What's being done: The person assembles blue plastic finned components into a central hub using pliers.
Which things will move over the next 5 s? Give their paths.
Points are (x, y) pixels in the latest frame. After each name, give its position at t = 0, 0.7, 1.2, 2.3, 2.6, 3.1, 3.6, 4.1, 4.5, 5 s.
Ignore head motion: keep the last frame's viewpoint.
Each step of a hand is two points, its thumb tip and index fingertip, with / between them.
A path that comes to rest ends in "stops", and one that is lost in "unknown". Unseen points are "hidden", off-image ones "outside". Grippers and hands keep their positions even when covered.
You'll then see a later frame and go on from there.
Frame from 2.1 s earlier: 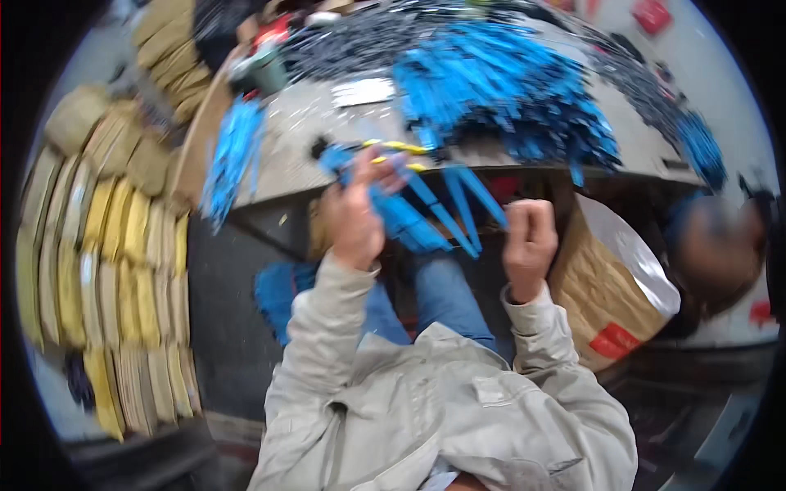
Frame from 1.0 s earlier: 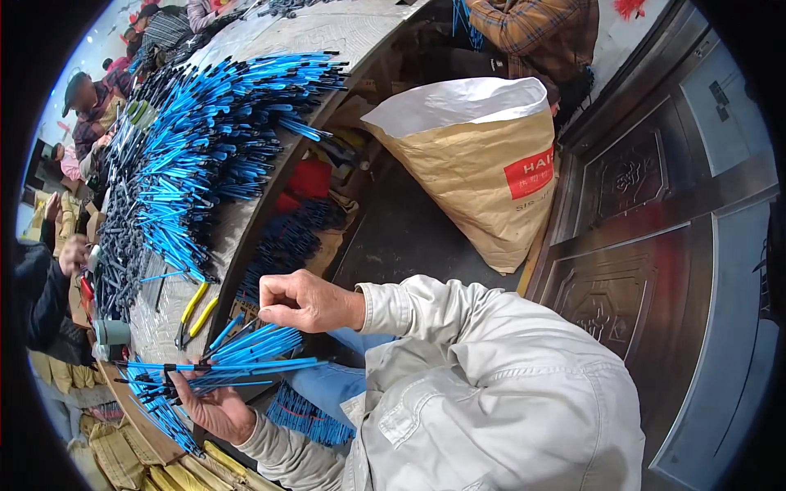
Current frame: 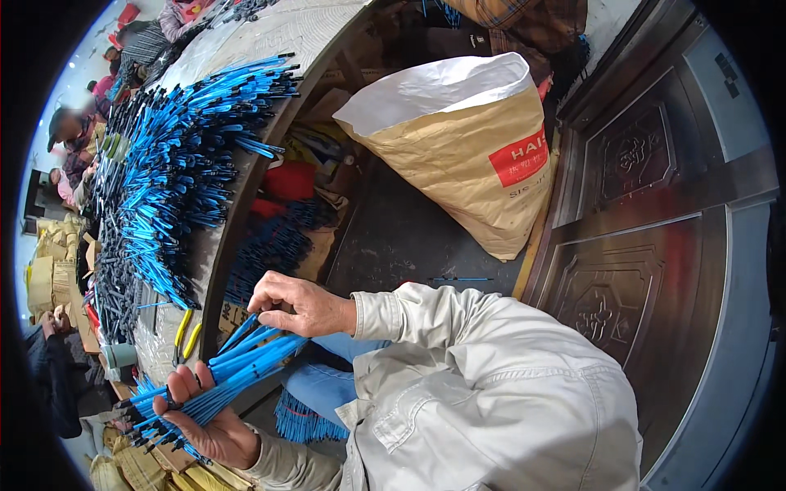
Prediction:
bundle of blue ribs with black tips: (221, 381) (208, 397) (239, 395) (213, 399) (206, 401) (202, 390) (210, 398) (212, 410) (202, 432) (212, 413)
small handful of blue ribs: hidden hidden (128, 169) (153, 269) (212, 360) hidden hidden hidden hidden hidden
left hand: (168, 426)/(158, 400) (196, 408)/(197, 381) (217, 389)/(220, 371) (187, 395)/(189, 379) (179, 392)/(175, 378) (190, 382)/(190, 379) (196, 392)/(194, 386) (194, 415)/(191, 406) (200, 437)/(198, 423) (204, 410)/(201, 399)
right hand: (262, 324)/(263, 319) (262, 276)/(259, 282) (122, 174)/(122, 168) (187, 239)/(192, 243) (259, 316)/(260, 315) (443, 33)/(429, 33) (246, 375)/(244, 370) (216, 367)/(219, 361) (149, 209)/(149, 197) (145, 196)/(143, 191)

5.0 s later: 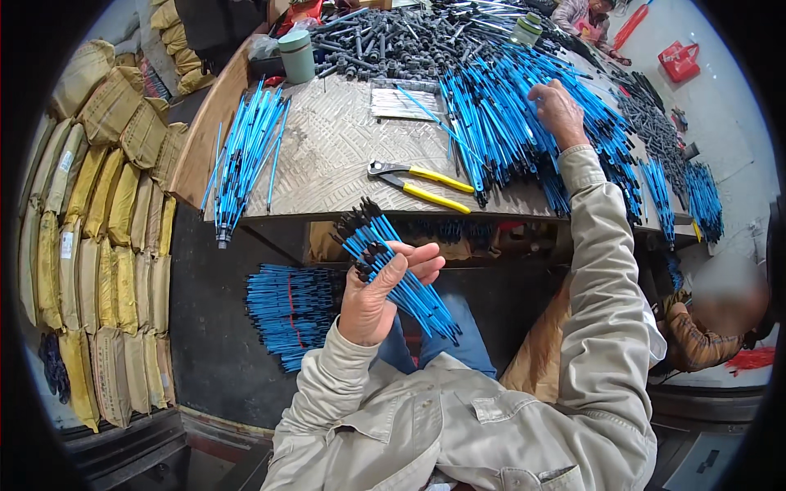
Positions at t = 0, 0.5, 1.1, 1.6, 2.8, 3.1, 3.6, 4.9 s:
bundle of blue ribs with black tips: (395, 270) (395, 272) (409, 280) (417, 261) (376, 280) (416, 269) (448, 294) (393, 410)
yellow-handled pliers: (420, 184) (420, 184) (420, 184) (420, 184) (419, 164) (441, 168) stops
small handful of blue ribs: hidden (512, 103) (560, 61) (513, 260) hidden hidden hidden hidden
left hand: (398, 258)/(408, 247) (398, 254)/(409, 246) (416, 256)/(424, 250) (409, 221)/(419, 217) (402, 281)/(408, 261) (442, 291)/(446, 270) (467, 311)/(473, 294) (449, 391)/(484, 367)
right hand: (538, 102)/(539, 97) (508, 104)/(521, 106) (564, 91)/(570, 103) (523, 298)/(522, 298) (424, 175)/(425, 157) (453, 263)/(450, 247) (459, 305)/(458, 288) (469, 361)/(392, 288)

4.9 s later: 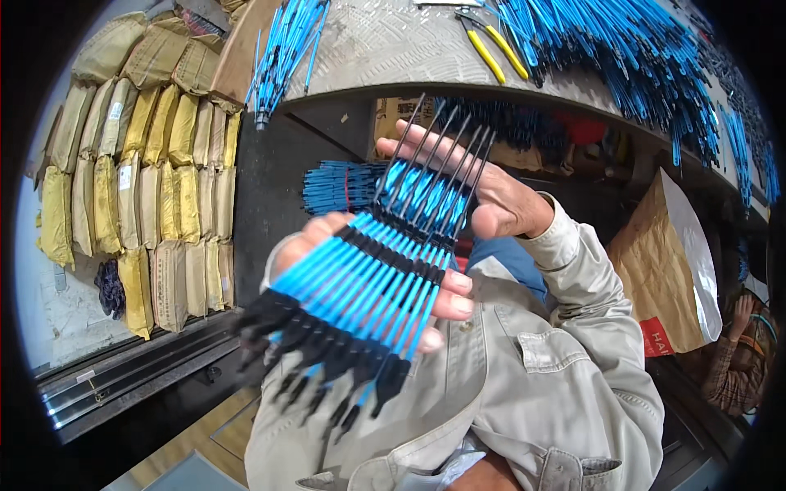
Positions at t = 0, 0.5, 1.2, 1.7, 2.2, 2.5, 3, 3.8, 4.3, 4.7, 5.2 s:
bundle of blue ribs with black tips: (381, 264) (407, 76) (418, 72) (418, 71) (418, 82) (411, 71) (416, 71) (415, 69) (416, 65) (413, 62) (412, 59)
thin metal wire: hidden hidden hidden hidden outside (442, 23) (434, 31) (425, 35) stops
left hand: (435, 237)/(495, 223) (436, 109)/(447, 93) (433, 87)/(448, 76) (433, 79)/(448, 69) (436, 82)/(449, 72) (432, 76)/(444, 63) (430, 78)/(442, 68) (422, 74)/(438, 69) (426, 70)/(441, 67) (422, 71)/(439, 72) (410, 55)/(440, 65)
right hand: (488, 228)/(415, 141) outside/(449, 6) outside/(460, 1) outside outside (469, 17)/(458, 12) (470, 47)/(448, 28) (450, 53)/(435, 30) (447, 48)/(433, 35) (442, 45)/(434, 33) (445, 44)/(439, 30)

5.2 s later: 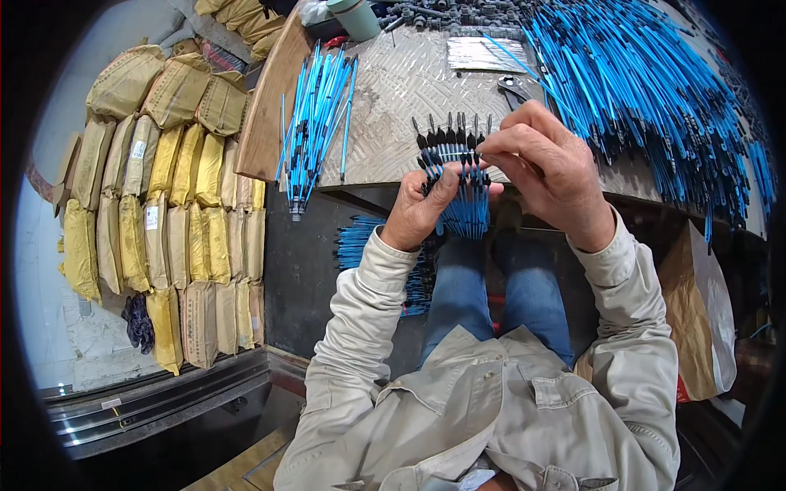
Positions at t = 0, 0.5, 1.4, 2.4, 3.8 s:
thin metal wire: (472, 152) (466, 152) (465, 156) (440, 157) (429, 152)
left hand: (453, 168)/(483, 167) (452, 170)/(480, 168) (459, 173)/(482, 170) (456, 176)/(462, 196) (451, 178)/(467, 187)
right hand: (494, 159)/(489, 145) (492, 161)/(485, 147) (483, 159)/(485, 147) (465, 165)/(456, 151) (459, 160)/(447, 148)

